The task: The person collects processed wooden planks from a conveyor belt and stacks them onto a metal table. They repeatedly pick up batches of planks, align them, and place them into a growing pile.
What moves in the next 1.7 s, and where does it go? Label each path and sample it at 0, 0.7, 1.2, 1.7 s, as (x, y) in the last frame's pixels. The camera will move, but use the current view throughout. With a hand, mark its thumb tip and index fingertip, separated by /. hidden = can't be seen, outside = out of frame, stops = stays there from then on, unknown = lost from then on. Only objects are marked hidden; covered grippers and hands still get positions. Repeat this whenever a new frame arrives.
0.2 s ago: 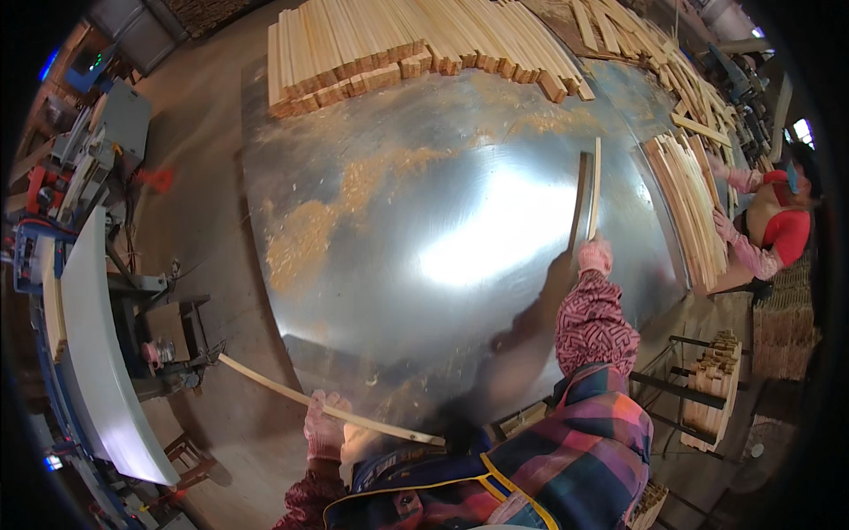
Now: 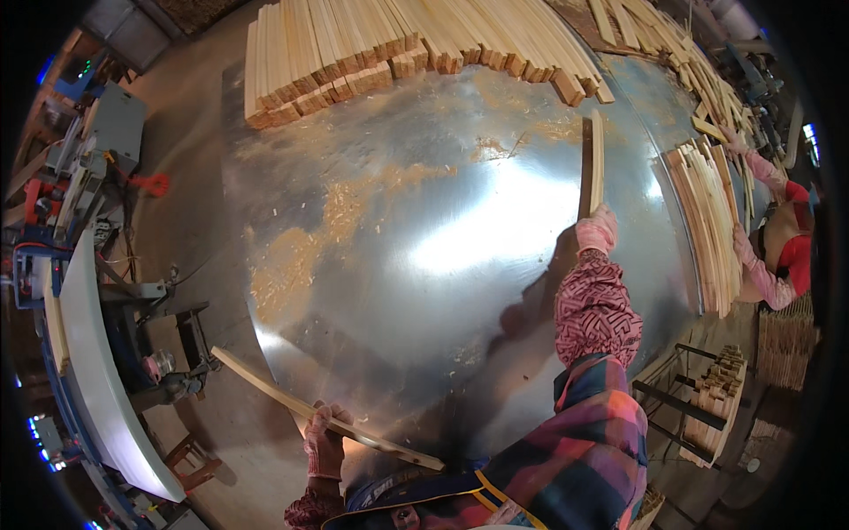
light wooden plank: (322, 417) (310, 410) (293, 466) (274, 489)
light wooden plank: (597, 175) (332, 241) (269, 345) (290, 390)
left hand: (322, 411)/(326, 406) (326, 418)/(322, 399) (295, 472)/(298, 449) (267, 488)/(270, 473)
right hand: (588, 224)/(598, 216) (359, 280)/(356, 248) (309, 369)/(301, 351) (330, 425)/(317, 398)

